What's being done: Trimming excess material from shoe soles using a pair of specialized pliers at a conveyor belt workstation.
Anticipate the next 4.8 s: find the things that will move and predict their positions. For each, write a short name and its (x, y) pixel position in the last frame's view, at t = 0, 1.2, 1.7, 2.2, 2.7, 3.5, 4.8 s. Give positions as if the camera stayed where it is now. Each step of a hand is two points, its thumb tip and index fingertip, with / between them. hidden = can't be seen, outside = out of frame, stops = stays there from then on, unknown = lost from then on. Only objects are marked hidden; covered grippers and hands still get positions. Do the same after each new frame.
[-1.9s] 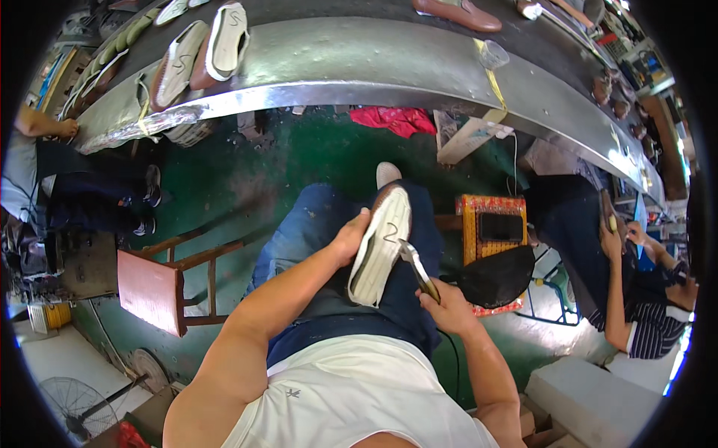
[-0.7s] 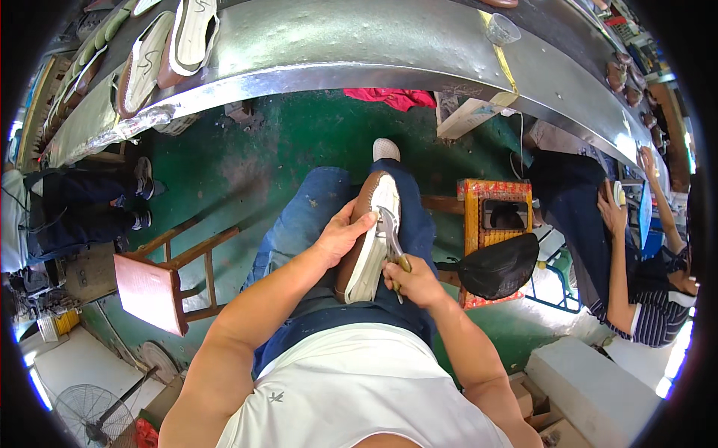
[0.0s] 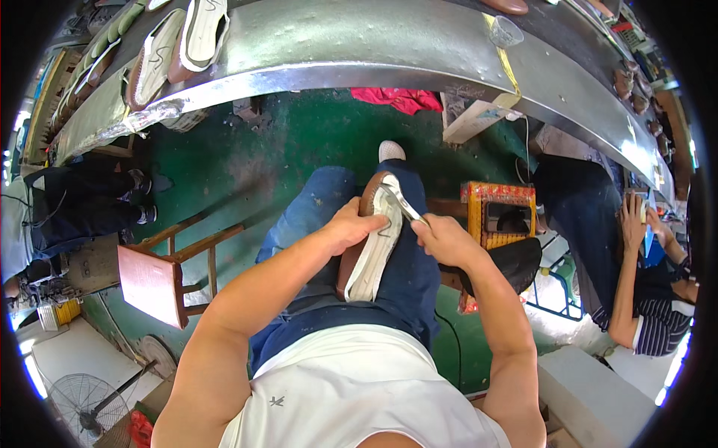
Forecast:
metal lasting pliers: (405, 207) (401, 273) (405, 291) (391, 263) (418, 235) (431, 211) (448, 215)
brown shoe with white sole marked 2: (370, 237) (377, 238) (383, 236) (379, 235) (367, 235) outside outside
brown shoe with white sole marked S: (200, 36) (200, 36) (200, 36) (200, 36) (200, 36) (200, 36) (374, 227)
left hand: (387, 215)/(375, 206) (382, 248)/(369, 203) (375, 267)/(353, 218) (370, 272)/(350, 227) (356, 264)/(347, 222) outside (288, 230)/(324, 196)
right hand: (414, 228)/(423, 238) (415, 294)/(420, 284) (412, 310)/(410, 313) (404, 276)/(409, 281) (424, 239)/(409, 251) (439, 215)/(417, 230) (440, 221)/(420, 214)

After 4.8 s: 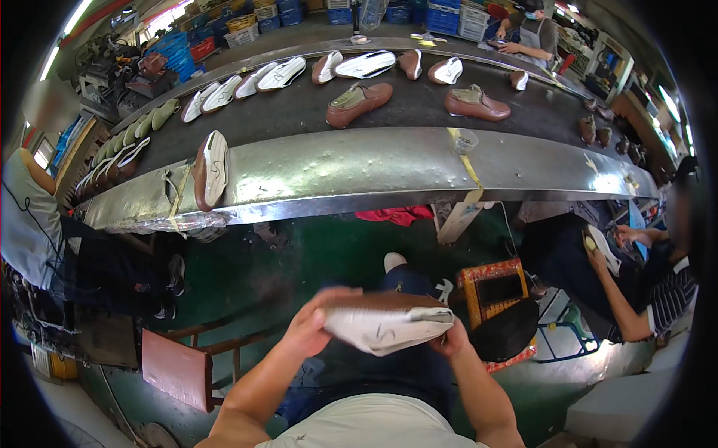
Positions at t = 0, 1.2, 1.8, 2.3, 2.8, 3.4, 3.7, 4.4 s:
metal lasting pliers: (445, 298) (395, 337) (411, 314) (425, 322) (429, 303) (425, 325) (419, 353) (408, 346)
left hand: (327, 311)/(349, 290) (356, 313)/(352, 284) (382, 297)/(388, 276) (388, 297)/(391, 276) (392, 286)/(397, 267) (377, 348)/(388, 317) (383, 361)/(373, 325) (370, 321)/(370, 317)
right hand: (440, 304)/(423, 303) (396, 361)/(389, 353) (412, 333)/(413, 322) (428, 347)/(425, 342) (412, 332)/(418, 323) (415, 348)/(418, 341) (431, 367)/(429, 351) (421, 360)/(422, 339)

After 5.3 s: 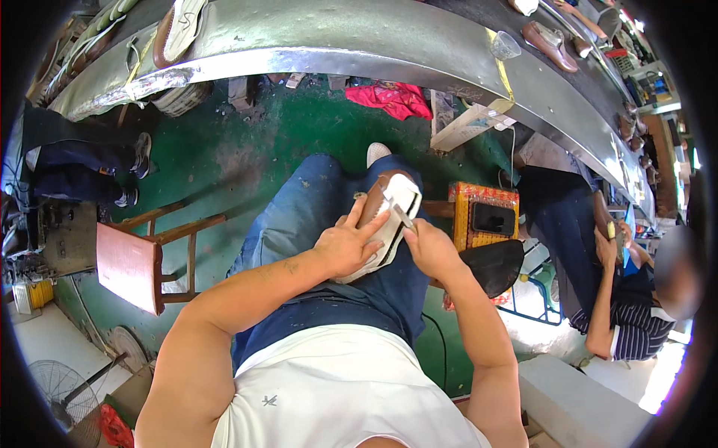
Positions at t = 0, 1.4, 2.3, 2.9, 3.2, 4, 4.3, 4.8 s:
metal lasting pliers: (405, 220) (406, 260) (389, 252) (388, 248) (410, 257) (396, 232) (389, 273) (377, 287)
brown shoe with white sole marked S: (384, 224) (366, 234) (366, 233) (370, 233) stops
left hand: (372, 242)/(381, 212) (355, 233)/(355, 220) (364, 229)/(361, 201) (363, 232)/(376, 203) (368, 230)/(384, 209) (369, 234)/(360, 198) (374, 235)/(374, 201) (367, 246)/(359, 211)
right hand: (408, 233)/(414, 232) (411, 285)/(411, 272) (394, 274)/(398, 257) (381, 264)/(375, 268) (409, 268)/(398, 275) (398, 250)/(406, 254) (399, 294)/(403, 284) (387, 305)/(398, 298)

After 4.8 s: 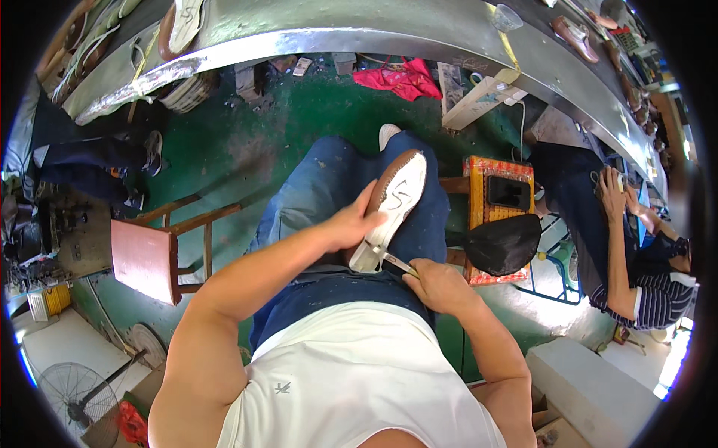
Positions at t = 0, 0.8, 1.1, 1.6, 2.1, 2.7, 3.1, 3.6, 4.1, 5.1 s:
metal lasting pliers: (395, 261) (430, 236) (421, 216) (437, 185) (446, 158) (442, 153) (430, 162) (415, 197) (411, 206) (377, 215)
brown shoe with white sole marked S: (387, 211) (380, 199) outside outside outside stops
brown shoe with white sole marked S: (182, 26) (182, 26) (182, 26) (182, 26) (182, 26) (182, 26) (182, 26) (172, 29) (288, 157) (311, 197)
left hand: (383, 219)/(373, 185) (359, 218)/(359, 189) (383, 15)/(377, 9) outside outside outside outside (173, 35)/(157, 49) (269, 194)/(258, 157) (313, 167)/(313, 122)
right hand: (406, 279)/(417, 272) (429, 247)/(421, 257) (431, 224)/(418, 236) (450, 190)/(430, 206) (453, 153)/(436, 174) (450, 144)/(432, 166) (441, 166)/(421, 187) (428, 198)/(409, 217) (423, 209)/(403, 224) (378, 252)/(372, 237)

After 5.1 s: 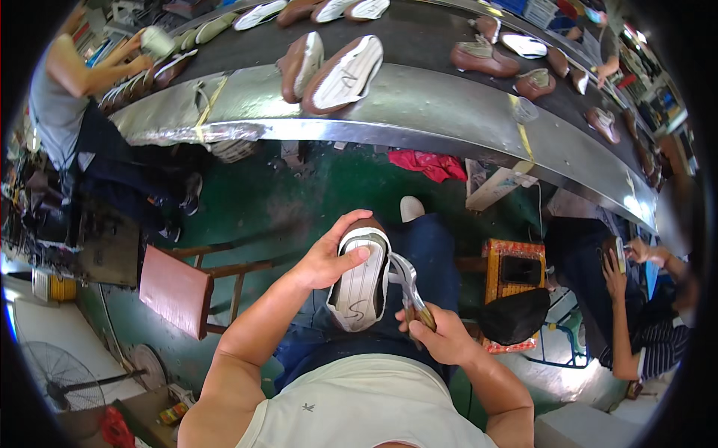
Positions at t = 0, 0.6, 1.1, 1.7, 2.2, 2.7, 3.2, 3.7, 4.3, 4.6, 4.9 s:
metal lasting pliers: (413, 295) (381, 270) (376, 266) (386, 249) (431, 282) (424, 294) (423, 285) (444, 264) (418, 280) (420, 281) (463, 288)
brown shoe with white sole marked S: (360, 276) (343, 283) (344, 279) (345, 273) (387, 277) (407, 288) (404, 277) (405, 276) (406, 278) (407, 277) (416, 247)
left hand: (368, 253)/(369, 213) (338, 251)/(342, 223) (338, 238)/(339, 218) (330, 265)/(331, 251) (366, 292)/(381, 271) (395, 302)/(398, 274) (387, 263)/(387, 260) (402, 278)/(411, 254) (389, 284)/(382, 269) (393, 307)/(389, 260) (401, 264)/(408, 212)
right hand: (411, 324)/(406, 312) (383, 297)/(384, 290) (386, 291)/(391, 284) (365, 282)/(383, 269) (417, 306)/(423, 299) (439, 317)/(442, 297) (429, 306)/(436, 290) (443, 283)/(446, 287) (431, 286)/(433, 293) (429, 297)/(430, 303) (467, 296)/(451, 302)

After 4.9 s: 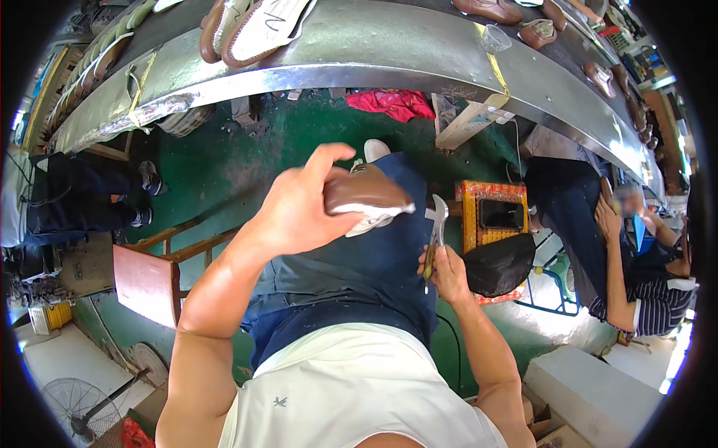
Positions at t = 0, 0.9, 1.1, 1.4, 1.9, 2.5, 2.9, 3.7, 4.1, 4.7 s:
metal lasting pliers: (434, 237) (407, 232) (388, 226) (391, 234) (397, 239) (406, 206) (414, 246) (398, 259) (397, 260) (388, 257)
brown shoe with white sole marked S: (368, 198) (377, 233) (364, 232) (368, 229) (372, 232) stops
left hand: (351, 221)/(351, 159) (372, 216)/(364, 221) (357, 197)/(368, 199) (376, 203)/(378, 193) (387, 207)/(383, 196) (394, 212)/(384, 206) (395, 212)/(387, 208) (388, 213)/(380, 207) (390, 230)/(379, 202) (384, 222)/(377, 204)
right hand: (439, 246)/(423, 253) (413, 254)/(420, 257) (398, 247)/(407, 247) (388, 256)/(393, 260) (386, 254)/(383, 261) (414, 221)/(417, 235) (421, 267)/(425, 268) (402, 274)/(409, 266) (414, 277)/(418, 267) (402, 274)/(408, 267)

